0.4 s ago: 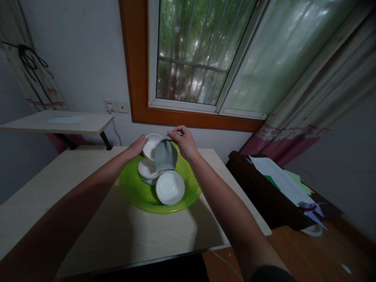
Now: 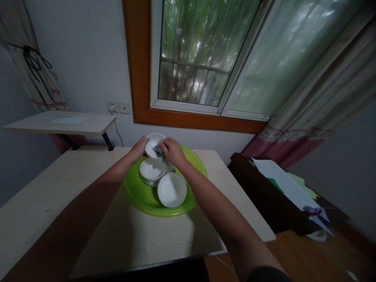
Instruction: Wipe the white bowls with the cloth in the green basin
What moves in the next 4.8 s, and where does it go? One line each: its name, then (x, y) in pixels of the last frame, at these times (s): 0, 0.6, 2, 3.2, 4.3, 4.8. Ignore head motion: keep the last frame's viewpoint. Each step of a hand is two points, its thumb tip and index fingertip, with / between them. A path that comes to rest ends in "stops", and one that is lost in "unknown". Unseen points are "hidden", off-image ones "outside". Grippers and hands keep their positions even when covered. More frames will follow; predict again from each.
gray cloth: (160, 152) (157, 154) (154, 150) stops
right hand: (160, 143)/(160, 147) (152, 159)/(156, 157) (148, 167)/(155, 150) (156, 161)/(158, 156) (156, 161)/(157, 154) (153, 165)/(147, 150)

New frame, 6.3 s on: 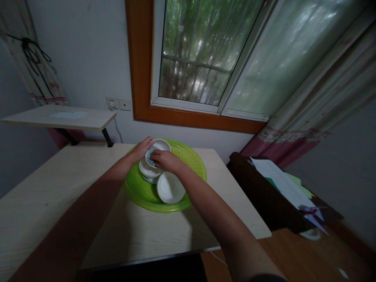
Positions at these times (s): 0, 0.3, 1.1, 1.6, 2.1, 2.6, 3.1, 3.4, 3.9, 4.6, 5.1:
gray cloth: (151, 155) (149, 153) (155, 150) (151, 147) (153, 148) (157, 146) (157, 151) (151, 152) (156, 146) (155, 147) (153, 155)
left hand: (154, 143)/(155, 144) (152, 140)/(152, 143) (150, 139)/(151, 141) (148, 137)/(149, 140) (149, 138)/(150, 141) (152, 140)/(153, 143) (152, 140)/(152, 142) (151, 140)/(150, 143) (152, 139)/(153, 142) stops
right hand: (155, 162)/(150, 161) (151, 159)/(146, 158) (148, 164)/(156, 157) (145, 164)/(147, 156) (148, 163)/(149, 160) (148, 162)/(149, 152) (146, 163)/(156, 158) (146, 167)/(146, 157) (148, 165)/(153, 149) (151, 165)/(148, 150) (151, 163)/(155, 158)

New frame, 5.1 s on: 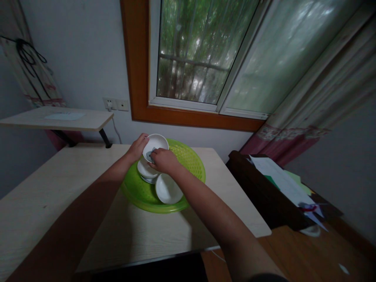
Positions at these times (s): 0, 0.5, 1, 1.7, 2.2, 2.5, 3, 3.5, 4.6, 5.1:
white bowl: (156, 148) (156, 147) (154, 144) (153, 143) (154, 142) (152, 141) (153, 145) stops
gray cloth: (152, 155) (153, 144) (149, 150) (156, 141) (150, 149) (154, 147) (155, 146) (149, 150) (155, 149) (156, 146)
left hand: (148, 139)/(150, 140) (148, 138)/(150, 139) (146, 137)/(148, 136) (145, 136)/(147, 134) (143, 136)/(146, 135) (145, 137)/(145, 133) (145, 137)/(143, 136) (146, 138)/(144, 136) (149, 140)/(147, 135) (147, 138)/(145, 138)
right hand: (149, 164)/(153, 158) (149, 162)/(150, 144) (146, 163)/(147, 151) (153, 153)/(156, 148) (152, 159)/(147, 152) (154, 157)/(152, 155) (156, 158)/(154, 156) (144, 162)/(145, 155) (156, 157)/(154, 156) (157, 156)/(156, 155)

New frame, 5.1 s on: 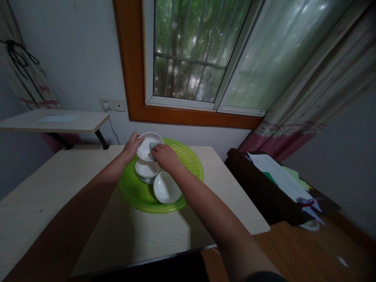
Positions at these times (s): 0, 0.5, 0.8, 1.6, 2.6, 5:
gray cloth: (153, 146) (150, 145) (154, 145) (155, 143) (145, 149) (154, 142)
right hand: (155, 156)/(154, 156) (143, 167)/(142, 148) (150, 159)/(152, 148) (156, 150)/(155, 150) (145, 158)/(143, 155) (147, 161)/(151, 145)

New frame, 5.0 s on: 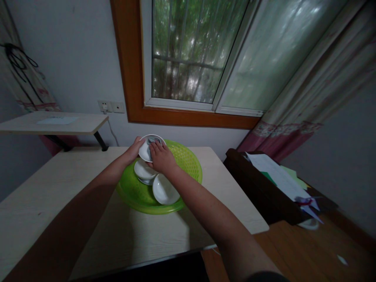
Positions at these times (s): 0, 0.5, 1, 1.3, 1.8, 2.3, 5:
white bowl: (152, 148) (151, 147) (150, 146) (149, 145) (154, 146) (149, 141) (173, 159)
gray cloth: (153, 143) (150, 153) (154, 143) (152, 148) (145, 150) (153, 150) (181, 144)
right hand: (146, 162)/(150, 146) (150, 160)/(151, 159) (154, 152)/(153, 151) (154, 155)/(154, 154) (145, 163)/(141, 144) (156, 157)/(154, 152) (180, 147)/(178, 147)

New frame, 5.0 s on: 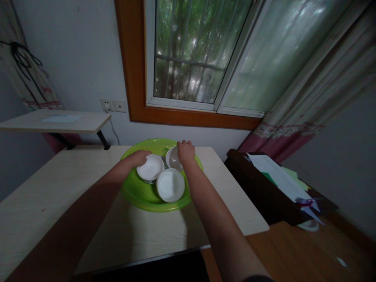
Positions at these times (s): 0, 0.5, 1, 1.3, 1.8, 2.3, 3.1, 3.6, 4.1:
gray cloth: (183, 143) (176, 140) (166, 144) (154, 152) (156, 153) (160, 154) (160, 154) (160, 156) (165, 150)
right hand: (181, 147)/(179, 146) (180, 140)/(177, 134) (163, 147)/(165, 141) (156, 158)/(155, 150) (163, 147)/(165, 138) (170, 144)/(172, 145) (172, 147)/(169, 139) (164, 146)/(167, 146) (171, 140)/(171, 141)

